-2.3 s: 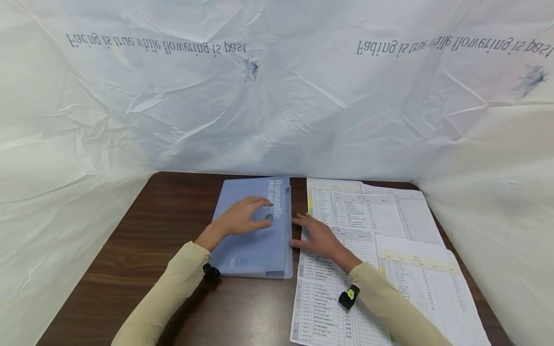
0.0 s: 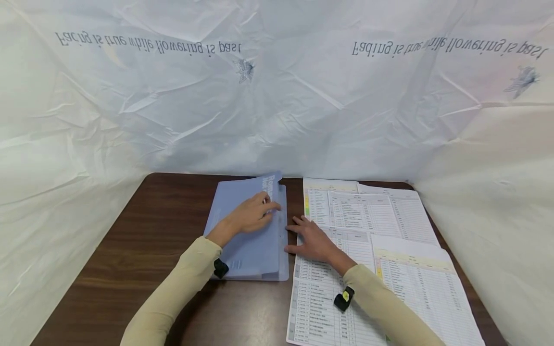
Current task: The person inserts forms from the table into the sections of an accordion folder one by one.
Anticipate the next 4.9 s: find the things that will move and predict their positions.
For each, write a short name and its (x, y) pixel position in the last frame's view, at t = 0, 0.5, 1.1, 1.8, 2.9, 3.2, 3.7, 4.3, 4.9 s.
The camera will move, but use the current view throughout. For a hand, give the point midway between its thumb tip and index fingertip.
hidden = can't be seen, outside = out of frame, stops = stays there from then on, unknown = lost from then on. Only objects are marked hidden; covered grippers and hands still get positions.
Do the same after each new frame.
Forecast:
left hand: (278, 213) (278, 211) (262, 202) (251, 197) (234, 196) (231, 198) (231, 195) (227, 189) (223, 186)

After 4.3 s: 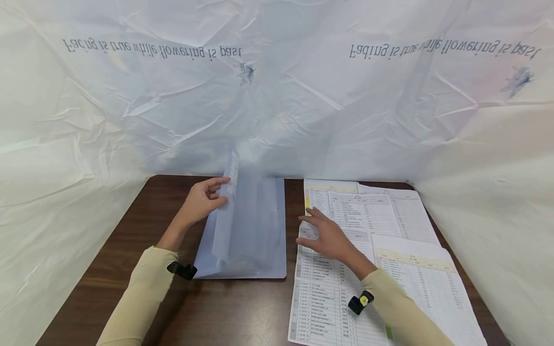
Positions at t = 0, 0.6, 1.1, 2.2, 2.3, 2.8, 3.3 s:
right hand: (300, 231) (342, 228) (390, 238) (466, 298) (467, 303) (467, 313) (469, 317)

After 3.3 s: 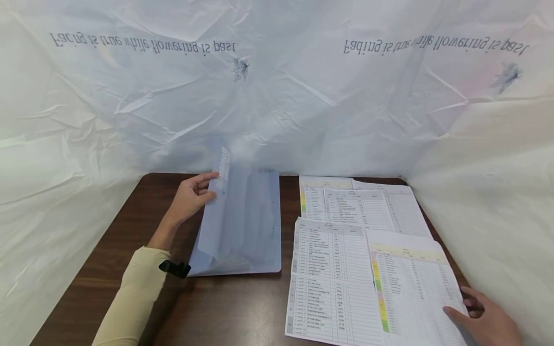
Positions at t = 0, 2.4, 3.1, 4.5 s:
form with yellow and green highlights: (419, 288) (431, 261) hidden (328, 186)
right hand: (460, 308) (491, 281) unknown

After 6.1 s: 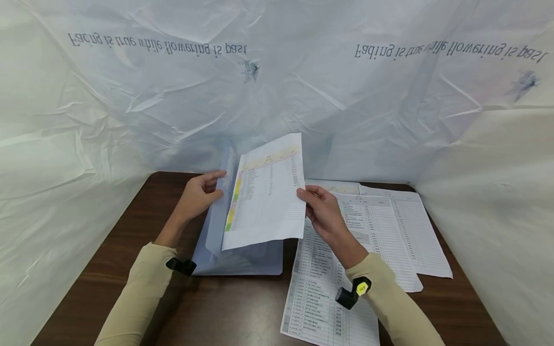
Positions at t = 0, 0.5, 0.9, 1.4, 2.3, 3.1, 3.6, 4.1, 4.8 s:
form with yellow and green highlights: (267, 194) (261, 198) (260, 202) (260, 201) (251, 202) (243, 204) stops
right hand: (301, 190) (293, 191) (288, 193) (287, 195) (273, 195) (258, 200) (255, 201) stops

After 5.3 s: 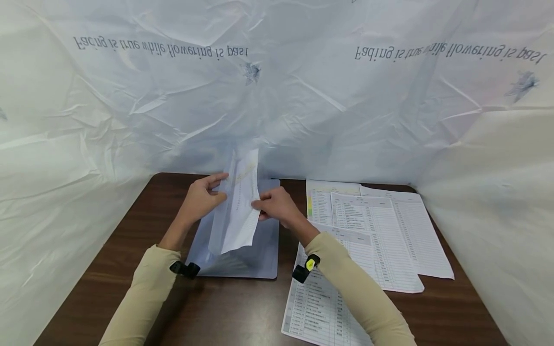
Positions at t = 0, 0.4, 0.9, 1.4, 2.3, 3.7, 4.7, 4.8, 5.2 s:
right hand: (253, 205) (251, 204) (246, 210) (250, 210) (241, 215) (315, 212) (374, 255) (375, 259) (375, 264)

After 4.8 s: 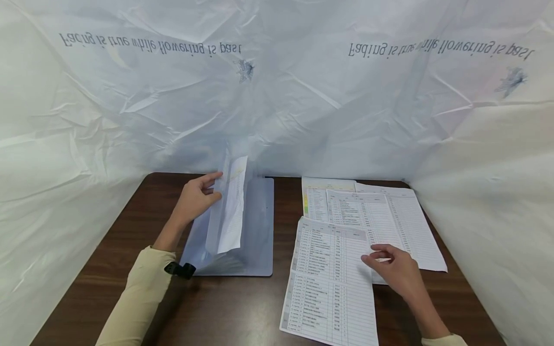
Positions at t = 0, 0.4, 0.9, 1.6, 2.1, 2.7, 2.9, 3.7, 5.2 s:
form with gray-shaded table: (331, 279) (331, 279) (331, 278) (330, 278) (332, 277) (335, 273) (338, 265) (334, 225) (291, 200)
right hand: (370, 255) (371, 259) (368, 263) (370, 264) (369, 265) (373, 263) (376, 257) (375, 220) (327, 192)

